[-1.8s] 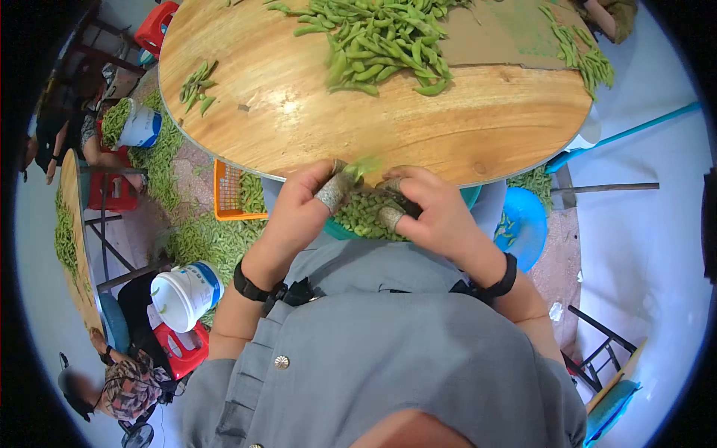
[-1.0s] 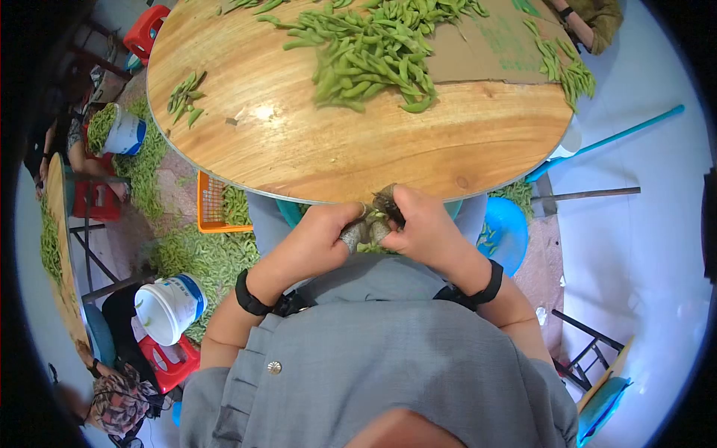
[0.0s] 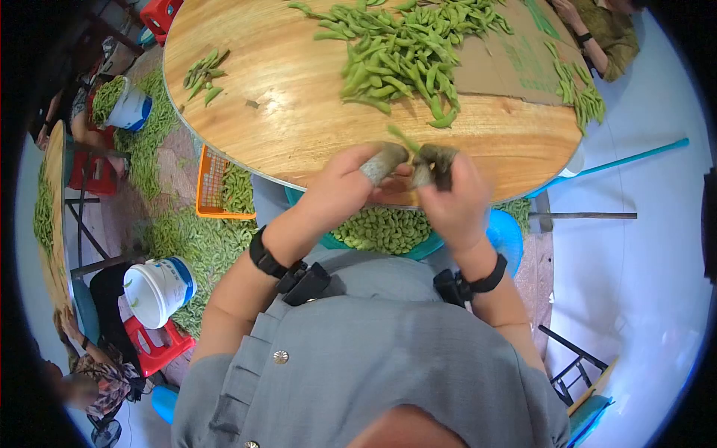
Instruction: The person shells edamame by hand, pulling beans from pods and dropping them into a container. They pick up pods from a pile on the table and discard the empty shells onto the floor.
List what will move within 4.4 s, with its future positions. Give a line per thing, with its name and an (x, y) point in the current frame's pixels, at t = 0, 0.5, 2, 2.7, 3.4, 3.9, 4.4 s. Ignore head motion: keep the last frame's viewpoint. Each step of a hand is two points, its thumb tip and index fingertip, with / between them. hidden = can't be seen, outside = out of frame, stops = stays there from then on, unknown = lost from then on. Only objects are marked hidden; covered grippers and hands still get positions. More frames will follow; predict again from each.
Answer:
small black-handled knife: (441, 174) (426, 184) (424, 218) (506, 209) (434, 212) (426, 196) (438, 195)
green edamame pod: (404, 140) (396, 165) (386, 174) (401, 191) (401, 213) (378, 180) (393, 183)
left hand: (393, 163)/(409, 159) (389, 184)/(403, 180) (378, 183)/(388, 197) (392, 206)/(391, 210) (393, 237)/(390, 237) (374, 185)/(378, 150) (384, 206)/(391, 200)
right hand: (425, 174)/(435, 162) (420, 198)/(402, 165) (411, 224)/(390, 205) (488, 207)/(492, 196) (417, 228)/(416, 212) (401, 207)/(397, 187) (420, 207)/(410, 188)

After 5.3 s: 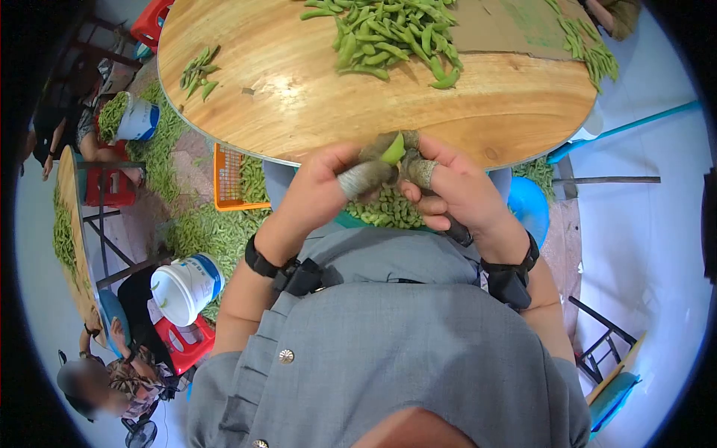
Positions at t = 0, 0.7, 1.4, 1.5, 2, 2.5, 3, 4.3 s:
small black-handled knife: (444, 220) (439, 218) (412, 174) (407, 176) (380, 186) (421, 69) (410, 87) (468, 212)
green edamame pod: (393, 151) (389, 154) (385, 172) (380, 182) (242, 133) hidden hidden hidden
green edamame pod: hidden hidden hidden hidden hidden hidden (375, 70) (410, 147)
left hand: (382, 171)/(389, 157) (365, 155)/(378, 176) (369, 201)/(362, 191) (367, 205)/(362, 195) (256, 152)/(253, 148) (238, 151)/(238, 143) (355, 101)/(366, 99) (400, 169)/(414, 170)
right hand: (412, 173)/(383, 152) (414, 179)/(389, 161) (393, 191)/(396, 178) (391, 192)/(394, 178) (380, 196)/(380, 178) (399, 76)/(417, 76) (391, 97)/(406, 95) (440, 169)/(407, 150)

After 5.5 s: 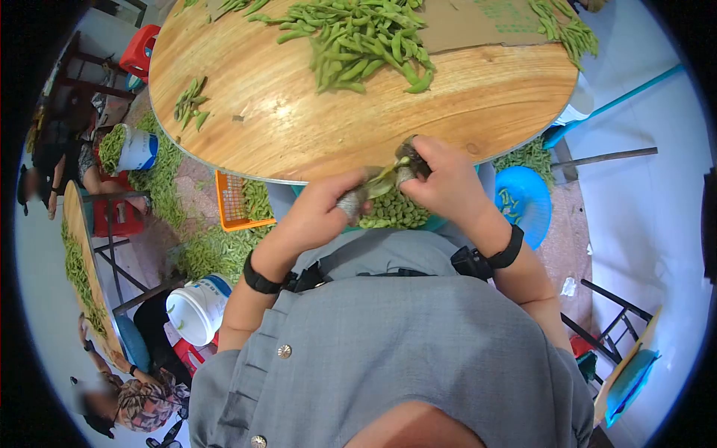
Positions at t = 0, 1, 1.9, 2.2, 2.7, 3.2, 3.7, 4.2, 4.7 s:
small black-handled knife: (419, 164) (429, 99) (443, 118) (433, 127) (437, 157) (430, 159) (443, 204) (436, 170) (434, 173)
green edamame pod: (421, 85) (417, 96) (395, 130) (396, 146) (383, 133) (389, 145) (386, 158) (394, 151) (387, 142)
left hand: (358, 202)/(379, 187) (381, 126)/(385, 109) (396, 145)/(402, 148) (394, 163)/(397, 170) (378, 150)/(389, 151) (373, 156)/(375, 153) (390, 163)/(381, 164) (377, 158)/(376, 154) (387, 157)/(385, 141)
right hand: (409, 176)/(410, 154) (415, 114)/(432, 104) (420, 118)/(413, 119) (407, 133)/(402, 120) (422, 161)/(403, 136) (415, 160)/(390, 127) (418, 170)/(391, 146) (423, 174)/(397, 149) (416, 171)/(393, 151)

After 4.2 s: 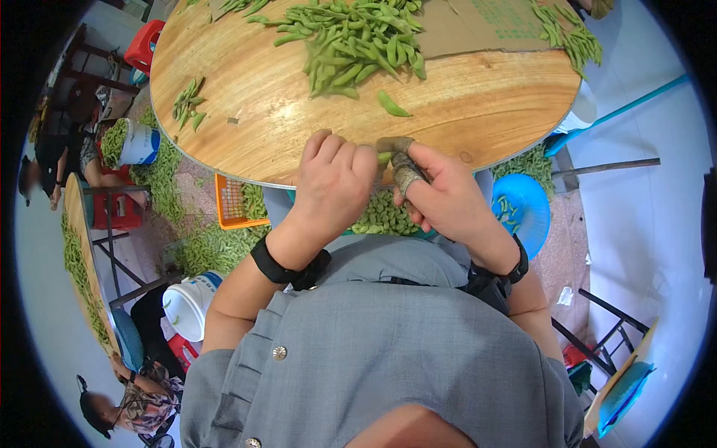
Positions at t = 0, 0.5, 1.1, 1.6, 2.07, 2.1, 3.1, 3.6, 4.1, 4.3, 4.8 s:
small black-handled knife: (423, 179) (421, 182) (417, 185) (389, 176) (384, 130) (382, 133) (407, 213) (398, 194) (398, 175) (399, 177) (399, 157)
green edamame pod: (383, 159) (376, 149) (381, 185) (288, 170) hidden hidden hidden hidden hidden hidden hidden
green edamame pod: (392, 105) (392, 105) (392, 105) (392, 105) (357, 123) (356, 143) (358, 159) (361, 159) (361, 157) (361, 155) (364, 163)
left hand: (365, 166)/(363, 161) (374, 165)/(372, 148) (379, 193)/(383, 194) (285, 174)/(287, 170) (258, 168)/(247, 160) (274, 164)/(269, 156) (339, 171)/(342, 168) (338, 181)/(343, 168) (347, 174)/(345, 157) (355, 183)/(350, 153) (341, 188)/(354, 173)
right hand: (410, 183)/(385, 157) (403, 180)/(380, 159) (391, 181)/(394, 181) (374, 199)/(380, 183) (355, 130)/(368, 132) (348, 137)/(359, 144) (373, 172)/(352, 148) (377, 182)/(361, 168) (382, 179)/(357, 154) (384, 179)/(362, 163) (379, 169)/(386, 160)

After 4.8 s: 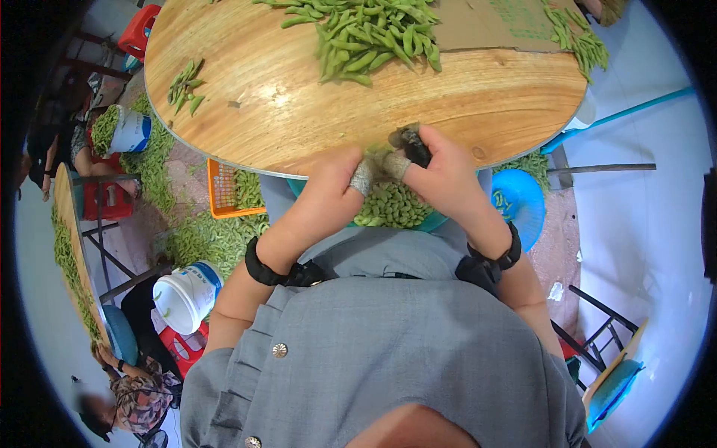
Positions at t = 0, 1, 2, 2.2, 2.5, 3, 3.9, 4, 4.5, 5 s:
small black-handled knife: (417, 150) (421, 117) (420, 210) (433, 229) (425, 217) (425, 155) (438, 69) (434, 44) (408, 126) (423, 146)
green edamame pod: hidden (380, 142) (374, 150) (378, 168) (382, 147) (380, 156) (206, 175) hidden hidden hidden
green edamame pod: hidden hidden hidden hidden hidden hidden hidden hidden (373, 110) (368, 128)
left hand: (354, 180)/(368, 165) (351, 159)/(359, 143) (363, 171)/(360, 162) (364, 191)/(371, 187) (360, 170)/(360, 152) (357, 183)/(375, 171) (212, 192)/(198, 169) (210, 193)/(193, 172) (361, 129)/(365, 115) (366, 156)/(378, 151)
right hand: (396, 162)/(402, 152) (391, 130)/(389, 127) (394, 175)/(369, 148) (402, 187)/(370, 165) (395, 167)/(371, 151) (400, 169)/(405, 137) (422, 74)/(434, 70) (418, 51)/(434, 51) (389, 139)/(393, 128) (395, 132)/(384, 125)

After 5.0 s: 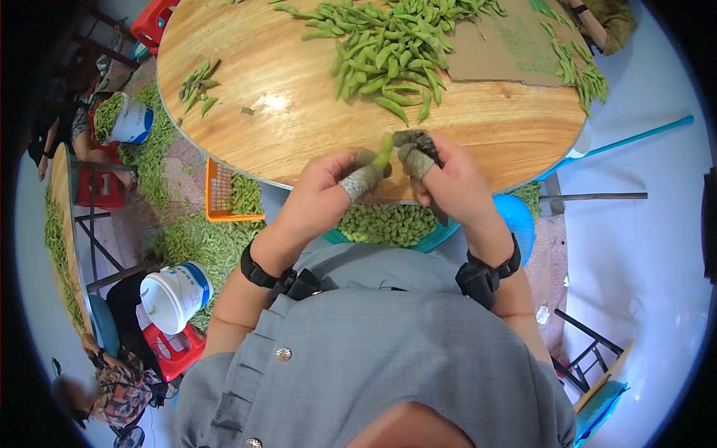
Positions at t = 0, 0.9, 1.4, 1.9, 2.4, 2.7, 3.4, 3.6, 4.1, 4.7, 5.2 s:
small black-handled knife: (432, 174) (445, 240) (439, 239) (416, 185) (411, 187) (401, 218) (410, 174) (430, 167) (432, 223) (437, 244) (422, 241)
green edamame pod: (383, 152) (389, 178) (391, 173) (398, 182) (388, 190) (291, 175) hidden hidden hidden hidden hidden
green edamame pod: (393, 109) (393, 109) (393, 109) (393, 109) (393, 109) (393, 109) (376, 143) (369, 149) (384, 153) (384, 172) (386, 164)
left hand: (380, 180)/(390, 175) (373, 193)/(386, 188) (371, 177)/(385, 174) (369, 211)/(383, 201) (363, 217)/(379, 202) (276, 195)/(284, 168) (377, 163)/(389, 153) (367, 163)/(381, 157) (370, 179)/(380, 182) (364, 191)/(378, 202) (363, 187)/(377, 172)
right hand: (408, 159)/(398, 150) (417, 191)/(390, 173) (419, 188)/(395, 171) (401, 199)/(413, 176) (396, 198)/(407, 177) (400, 218)/(393, 195) (396, 182)/(401, 164) (414, 171)/(406, 154) (414, 195)/(388, 168) (409, 191)/(381, 173) (403, 191)/(384, 173)

